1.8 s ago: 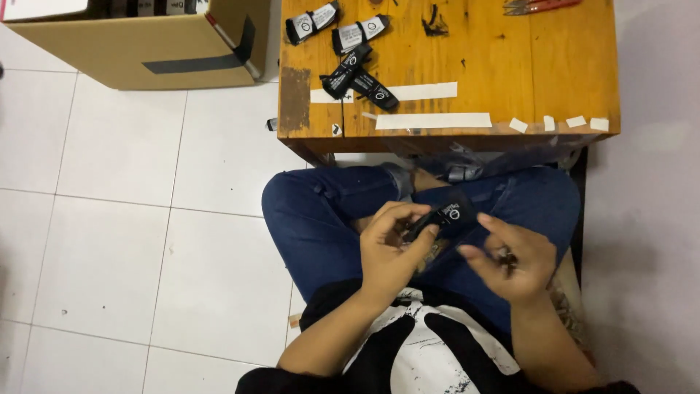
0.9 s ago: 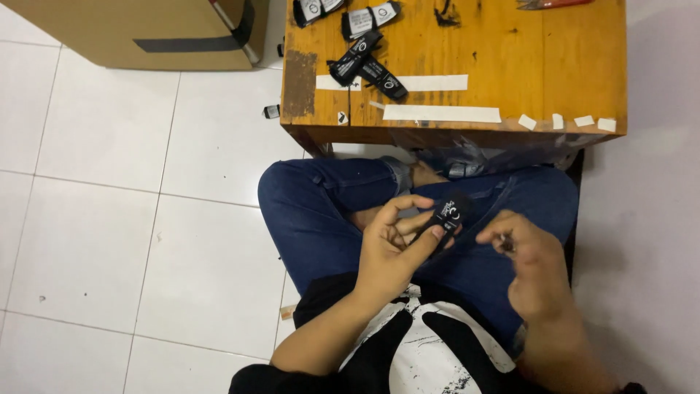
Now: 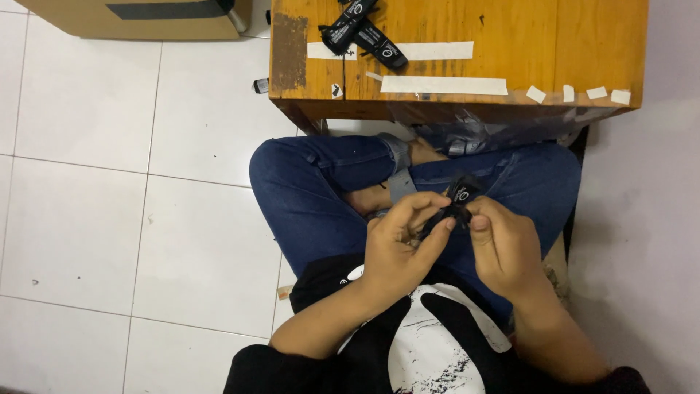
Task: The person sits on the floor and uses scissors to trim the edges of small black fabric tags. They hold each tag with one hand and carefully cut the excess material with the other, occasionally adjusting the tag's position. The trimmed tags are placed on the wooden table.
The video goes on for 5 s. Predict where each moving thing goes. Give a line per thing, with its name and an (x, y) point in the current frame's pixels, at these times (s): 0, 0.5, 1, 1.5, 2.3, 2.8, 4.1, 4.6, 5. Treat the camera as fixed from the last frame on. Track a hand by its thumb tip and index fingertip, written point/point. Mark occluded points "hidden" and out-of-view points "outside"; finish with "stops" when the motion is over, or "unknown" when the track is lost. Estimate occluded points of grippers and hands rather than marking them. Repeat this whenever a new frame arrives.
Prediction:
bundle of black fabric tags: (455, 204) (457, 202) (453, 196) (455, 189) (451, 195) (454, 190) (454, 195) (452, 194) (457, 209)
black thread snips: (466, 218) (463, 216) (462, 223) (459, 216) (485, 218) (461, 219) (455, 215) (492, 217) (504, 211)
left hand: (450, 221)/(448, 203) (449, 219)/(447, 201) (442, 218)/(445, 191) (446, 215)/(444, 210) (435, 217)/(431, 215) (442, 210)/(439, 199) (439, 214)/(436, 213) (437, 214)/(433, 211) (447, 227)/(443, 193)
right hand: (481, 207)/(460, 222) (477, 199)/(464, 238) (477, 210)/(459, 247) (472, 204)/(456, 243) (499, 200)/(481, 241) (474, 205)/(459, 245) (462, 201)/(461, 246) (526, 207)/(469, 223) (468, 206)/(474, 198)

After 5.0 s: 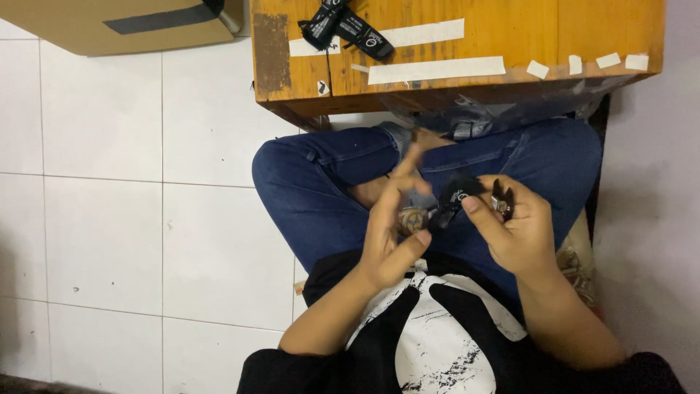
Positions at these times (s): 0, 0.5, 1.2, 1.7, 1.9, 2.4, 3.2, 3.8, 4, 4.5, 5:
bundle of black fabric tags: (453, 201) (448, 203) (428, 207) (440, 220) (433, 220) (429, 220) (432, 220) stops
black thread snips: (502, 201) (505, 208) (503, 223) (501, 211) (495, 220) (486, 216) (475, 217) stops
left hand: (432, 227)/(429, 190) (450, 207)/(458, 207) (428, 189)/(447, 186) (451, 218)/(461, 211) (445, 221)/(458, 224) (440, 219)/(453, 222) (447, 224)/(457, 224) stops
right hand: (464, 198)/(469, 189) (455, 204)/(467, 191) (460, 219)/(465, 212) (477, 207)/(471, 206) (503, 195)/(481, 233) (493, 189)/(485, 226) (481, 192)/(492, 241) (478, 192)/(491, 240) (478, 192)/(498, 242) (475, 193)/(500, 246) (475, 192)/(503, 240)

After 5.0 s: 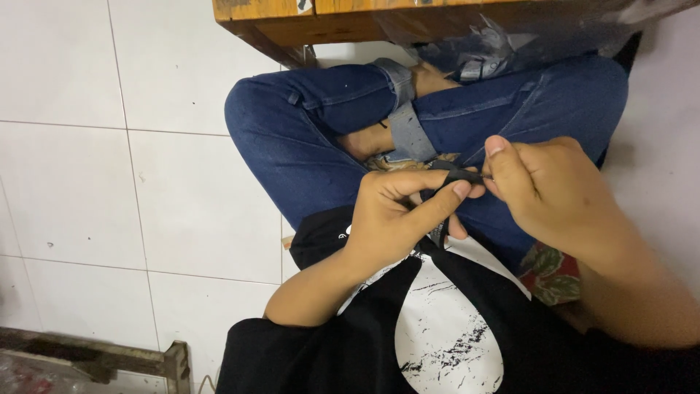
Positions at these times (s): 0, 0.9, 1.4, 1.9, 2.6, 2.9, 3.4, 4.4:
right hand: (495, 145)/(522, 203) (489, 146)/(517, 202) (487, 144)/(513, 198) (487, 144)/(515, 205) (487, 144)/(521, 201) (484, 144)/(515, 202) stops

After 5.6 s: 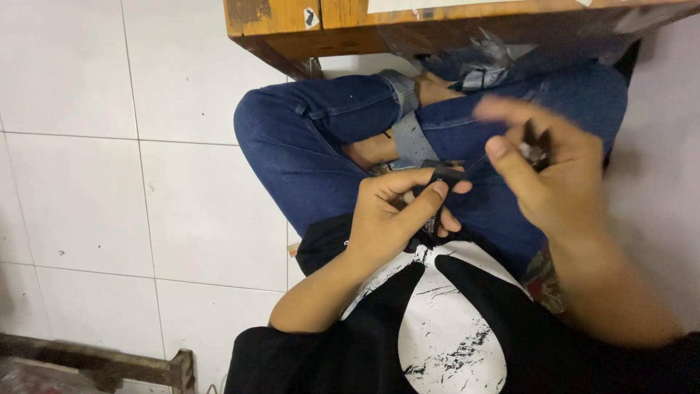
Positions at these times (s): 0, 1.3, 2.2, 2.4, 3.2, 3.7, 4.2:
bundle of black fabric tags: (440, 186) (447, 207) (440, 173) (442, 174) (438, 168) (439, 168) (432, 167)
black thread snips: (536, 148) (513, 202) (507, 191) (498, 186) (526, 156) (518, 146) (510, 127)
left hand: (448, 186)/(466, 185) (464, 234)/(473, 224) (441, 176)/(449, 165) (448, 172)/(444, 158) (451, 169)/(451, 165) (452, 170)/(455, 158) (449, 170)/(449, 161)
right hand: (488, 141)/(483, 109) (477, 195)/(476, 194) (462, 180)/(464, 150) (464, 172)/(457, 159) (484, 144)/(470, 154) (479, 143)/(471, 152) (478, 145)/(469, 162)

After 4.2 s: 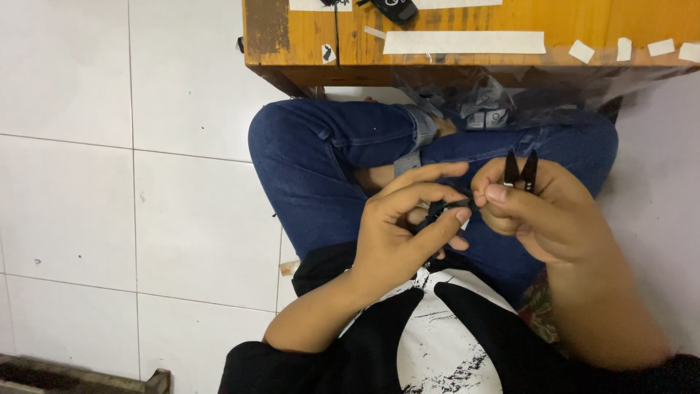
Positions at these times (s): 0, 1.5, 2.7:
black thread snips: (520, 175) (481, 199) (483, 198)
left hand: (466, 216)/(464, 206) (457, 205)/(458, 201) (461, 211)/(462, 208)
right hand: (488, 189)/(479, 204) (494, 174)/(489, 221) (495, 168)/(480, 215)

